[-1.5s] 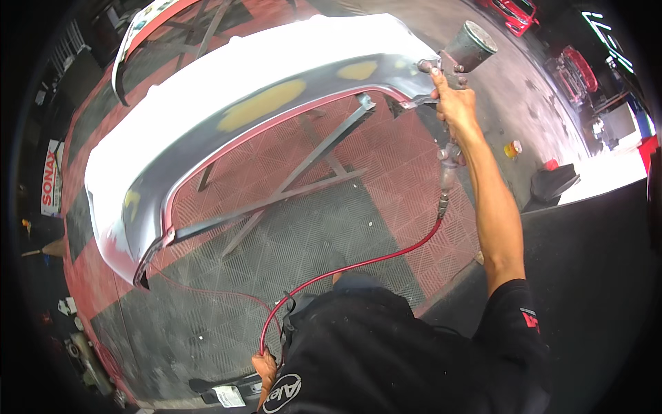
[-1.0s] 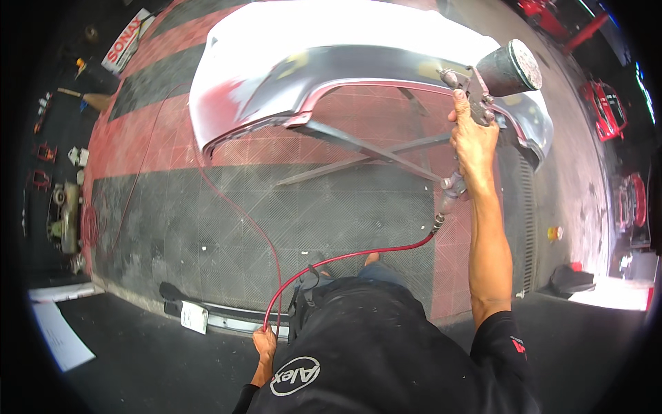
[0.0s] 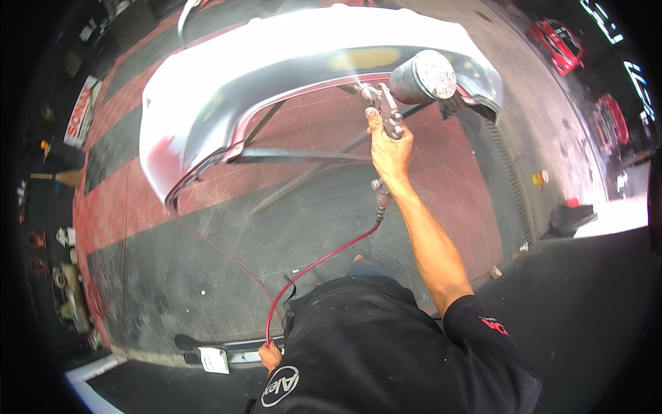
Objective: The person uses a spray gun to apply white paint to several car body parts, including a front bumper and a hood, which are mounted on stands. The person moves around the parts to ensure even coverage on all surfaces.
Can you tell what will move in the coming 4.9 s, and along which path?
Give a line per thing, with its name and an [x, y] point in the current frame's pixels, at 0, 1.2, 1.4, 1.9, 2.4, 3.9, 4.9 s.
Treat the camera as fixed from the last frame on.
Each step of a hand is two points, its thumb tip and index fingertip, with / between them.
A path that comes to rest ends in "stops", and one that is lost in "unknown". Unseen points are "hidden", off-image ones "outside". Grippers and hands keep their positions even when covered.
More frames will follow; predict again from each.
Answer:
metal spray gun with paint cup: [388, 103] [469, 109] [433, 108] [321, 148] [276, 169] [498, 123] [516, 128]
red air hose: [313, 265] [324, 232] [317, 248] [307, 293] [310, 295] [338, 233] [386, 238]
left hand: [269, 337]/[276, 349] [265, 308]/[266, 322] [270, 321]/[274, 333] [291, 356]/[299, 365] [290, 358]/[296, 366] [269, 282]/[264, 292] [326, 288]/[320, 300]
right hand: [369, 111]/[371, 121] [458, 107]/[463, 108] [422, 109]/[419, 113] [307, 165]/[312, 168] [265, 184]/[272, 180] [490, 119]/[479, 131] [510, 122]/[504, 131]

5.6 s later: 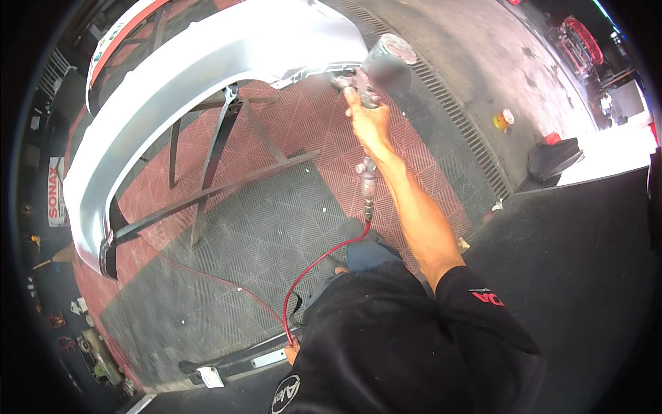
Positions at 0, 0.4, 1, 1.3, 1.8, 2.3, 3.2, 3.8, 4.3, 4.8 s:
metal spray gun with paint cup: [365, 86] [372, 82] [404, 33] outside [418, 14] [408, 5] outside [427, 4] outside outside
red air hose: [316, 262] [326, 259] [368, 231] [366, 208] [391, 217] [405, 199] [406, 137] [450, 129] [449, 116] [452, 113]
left hand: [294, 337]/[296, 346] [309, 342]/[313, 350] [333, 314]/[335, 319] [342, 314]/[343, 317] [339, 314]/[337, 317] [342, 302]/[340, 299] [398, 252]/[397, 253] [479, 220]/[480, 224] [501, 193]/[503, 195] [517, 140]/[521, 135]
right hand: [348, 91]/[349, 111] [351, 88]/[354, 107] [384, 36]/[387, 53] outside/[347, 14] [407, 14]/[411, 30] [402, 15]/[415, 32] outside [438, 8]/[437, 18] [395, 2]/[401, 8] [381, 5]/[377, 11]

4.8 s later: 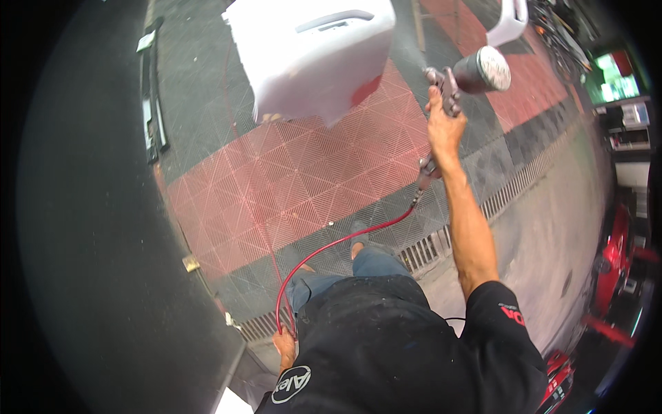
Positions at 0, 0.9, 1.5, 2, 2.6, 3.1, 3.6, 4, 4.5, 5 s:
metal spray gun with paint cup: [448, 87] [386, 128] [362, 149] [337, 174] [437, 136] [481, 202] [470, 191] [467, 190] [454, 190] [395, 194]
red air hose: [331, 244] [324, 268] [327, 271] [321, 285] [335, 246] [394, 270] [392, 256] [383, 254] [369, 245] [358, 243]
left hand: [282, 323]/[290, 332] [297, 342]/[304, 348] [311, 336]/[322, 345] [308, 347]/[318, 356] [325, 316]/[308, 307] [276, 124]/[297, 110] [305, 114]/[321, 110] [271, 125]/[286, 110] [320, 117]/[319, 118] [326, 245]/[332, 259]
right hand: [432, 92]/[429, 95] [374, 136]/[374, 137] [354, 159]/[356, 158] [330, 187]/[334, 180] [428, 140]/[422, 139] [471, 203]/[466, 199] [463, 190]/[459, 189] [460, 189]/[456, 189] [448, 191]/[443, 191] [386, 200]/[387, 196]

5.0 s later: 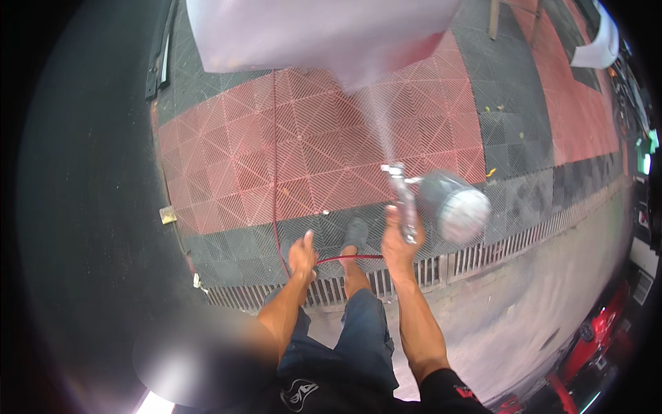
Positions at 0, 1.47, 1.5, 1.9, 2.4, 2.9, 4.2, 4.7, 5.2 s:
metal spray gun with paint cup: [407, 204] [448, 140] [446, 142] [393, 156] [423, 151] [444, 150] [421, 139] [424, 136] [461, 120]
red air hose: [336, 258] [369, 248] [370, 245] [357, 245] [366, 248] [367, 256] [359, 271] [360, 262] [361, 265]
left hand: [309, 232]/[312, 248] [283, 320]/[281, 321] [285, 322]/[283, 324] [315, 352]/[319, 356] [325, 347]/[329, 350] [339, 346]/[343, 349] [341, 344]/[347, 345] [335, 340]/[341, 342] [327, 334]/[333, 335]
right hand: [390, 209]/[394, 203] [433, 150]/[440, 150] [434, 151]/[440, 151] [386, 166]/[391, 161] [415, 165]/[420, 157] [434, 160]/[439, 148] [409, 149]/[416, 142] [409, 146]/[417, 139] [448, 127]/[450, 121]

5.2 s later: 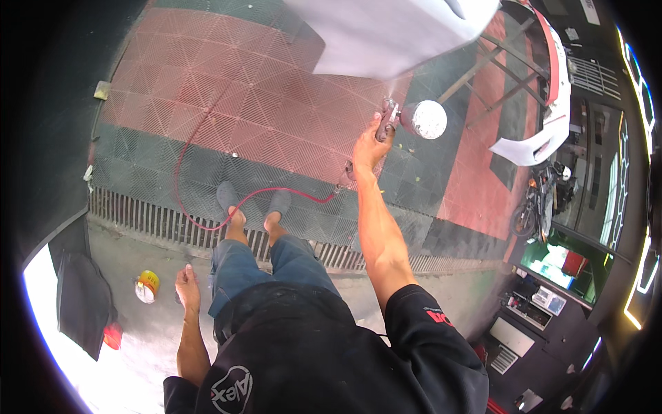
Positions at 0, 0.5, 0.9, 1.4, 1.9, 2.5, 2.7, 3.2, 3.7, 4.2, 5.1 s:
metal spray gun with paint cup: [389, 118] [316, 83] [348, 97] [408, 121] [314, 64] [379, 60] [417, 75] [472, 128] [432, 126] [503, 56] [530, 27]
red air hose: [253, 194] [242, 193] [245, 189] [256, 195] [238, 198] [257, 206] [265, 207] [280, 211] [290, 209] [383, 202] [464, 181]
left hand: [187, 266]/[191, 272] [186, 281]/[191, 286] [181, 265]/[184, 270] [180, 251]/[183, 257] [181, 264]/[186, 268] [170, 228]/[175, 233] [170, 219]/[174, 224] [161, 215]/[165, 220] [172, 190]/[175, 198] [172, 208]/[175, 216] [197, 234]/[204, 237]
right hand: [378, 116]/[380, 117] [301, 88]/[305, 91] [333, 97]/[338, 96] [398, 118]/[399, 116] [299, 65]/[302, 68] [360, 56]/[356, 65] [400, 67]/[389, 81] [463, 116]/[459, 113] [421, 121]/[405, 133] [490, 49]/[482, 59] [525, 28]/[515, 33]

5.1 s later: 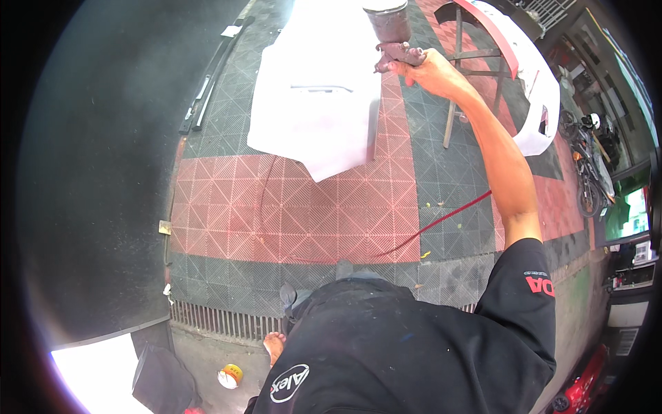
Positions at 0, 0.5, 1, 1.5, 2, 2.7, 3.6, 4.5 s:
metal spray gun with paint cup: [399, 55] [425, 17] [442, 110] [441, 66] [422, 166] [268, 141] [225, 38] [216, 41]
red air hose: [429, 226] [420, 202] [455, 226] [437, 195] [412, 263] [355, 289] [293, 256] [303, 260]
left hand: [269, 329]/[276, 332] [264, 334]/[276, 344] [244, 314]/[253, 325] [257, 329]/[265, 339] [278, 291]/[279, 298] [291, 153]/[289, 154] [229, 28]/[237, 50] [217, 34]/[224, 57]
right hand: [390, 65]/[400, 71] [408, 23]/[420, 31] [439, 120]/[431, 111] [430, 74]/[431, 74] [414, 177]/[416, 179] [328, 263]/[340, 206] [333, 241]/[328, 241] [228, 101]/[218, 121]

